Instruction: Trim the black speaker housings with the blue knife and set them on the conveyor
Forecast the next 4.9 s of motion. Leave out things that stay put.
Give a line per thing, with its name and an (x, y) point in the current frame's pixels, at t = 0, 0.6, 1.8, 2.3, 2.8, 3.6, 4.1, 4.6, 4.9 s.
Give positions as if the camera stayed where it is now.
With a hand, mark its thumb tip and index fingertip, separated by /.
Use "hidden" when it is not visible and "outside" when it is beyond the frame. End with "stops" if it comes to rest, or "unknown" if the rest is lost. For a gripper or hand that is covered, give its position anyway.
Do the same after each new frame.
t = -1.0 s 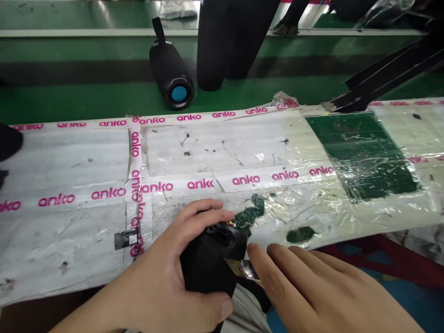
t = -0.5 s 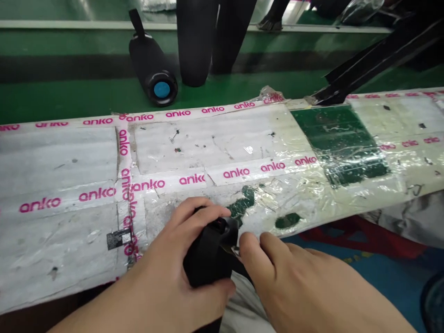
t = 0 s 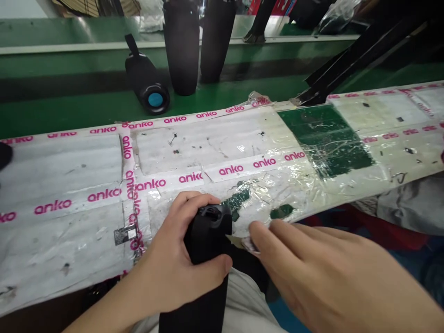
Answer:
blue utility knife: (234, 240) (234, 241) hidden (276, 262) (296, 261) (298, 285) (256, 254) (246, 251) (244, 245)
black speaker housing: (203, 273) (203, 269) (215, 266) (206, 277) (247, 264) (234, 282) (218, 267) (220, 260) (228, 257)
left hand: (221, 249)/(223, 203) (221, 251)/(225, 204) (228, 254)/(233, 210) (226, 247)/(224, 202) (242, 246)/(220, 184) (243, 273)/(234, 226) (223, 274)/(226, 233) (222, 275)/(230, 232) (232, 263)/(239, 229)

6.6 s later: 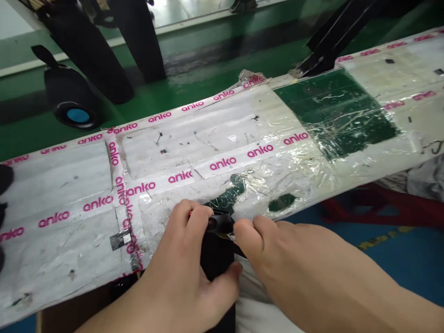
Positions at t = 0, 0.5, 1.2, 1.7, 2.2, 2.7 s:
blue utility knife: (232, 238) (236, 241) (241, 246) (242, 234) (243, 229) (295, 267)
black speaker housing: (218, 261) (204, 288) (209, 279) (216, 283) (226, 297) (226, 293)
left hand: (222, 256)/(220, 233) (216, 268)/(216, 224) (224, 277)/(221, 235) (228, 266)/(230, 229) (239, 261)/(238, 230) (239, 245)/(221, 194)

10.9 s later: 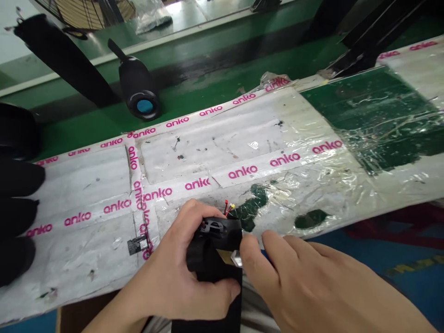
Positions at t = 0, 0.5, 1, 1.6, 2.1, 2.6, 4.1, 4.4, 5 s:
blue utility knife: hidden (270, 246) (284, 264) (242, 253) (255, 248) (278, 254) hidden hidden (240, 254)
black speaker housing: (210, 276) (224, 285) (207, 292) (200, 285) (203, 283) (200, 291) (201, 301) (199, 296) (201, 284)
left hand: (220, 279)/(228, 226) (235, 267)/(246, 235) (224, 275)/(219, 227) (220, 284)/(222, 230) (218, 277)/(226, 233) (223, 279)/(223, 233) (228, 273)/(229, 232) (227, 276)/(224, 228) (219, 277)/(223, 232)

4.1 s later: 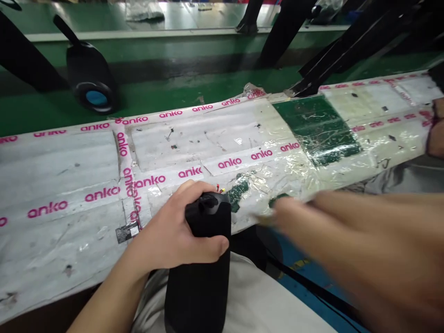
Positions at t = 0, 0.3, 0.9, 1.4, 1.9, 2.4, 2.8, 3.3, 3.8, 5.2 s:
blue utility knife: hidden hidden (231, 227) (251, 222) (277, 217) (254, 240) (273, 239) (282, 239) (277, 242) (263, 233)
black speaker housing: (201, 266) (200, 262) (201, 251) (202, 257) (201, 262) (211, 257) (235, 260) (248, 261) (252, 265) (246, 235)
left hand: (223, 241)/(223, 208) (222, 243)/(219, 204) (216, 245)/(218, 207) (215, 242)/(218, 202) (219, 244)/(214, 204) (218, 209)/(219, 203) (232, 245)/(228, 198) (266, 264)/(238, 200) (269, 234)/(244, 222) (252, 236)/(247, 224)

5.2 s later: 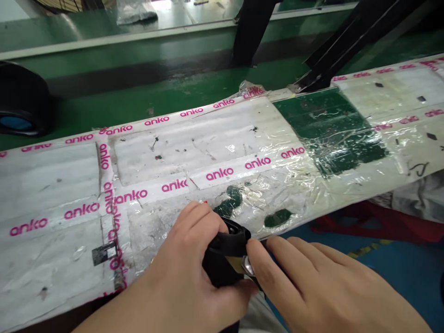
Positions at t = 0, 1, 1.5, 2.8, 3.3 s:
blue utility knife: (248, 267) (267, 264) (246, 255) (246, 246) hidden
black speaker housing: (223, 273) (211, 297) (214, 283) (221, 280) (230, 298)
left hand: (233, 271)/(223, 261) (233, 295)/(226, 240) (244, 310)/(226, 246) (240, 293)/(224, 247) (247, 271)/(225, 248)
right hand: (270, 261)/(246, 247) (311, 276)/(267, 251) (289, 259)/(245, 237) (292, 268)/(254, 248) (291, 264)/(267, 252)

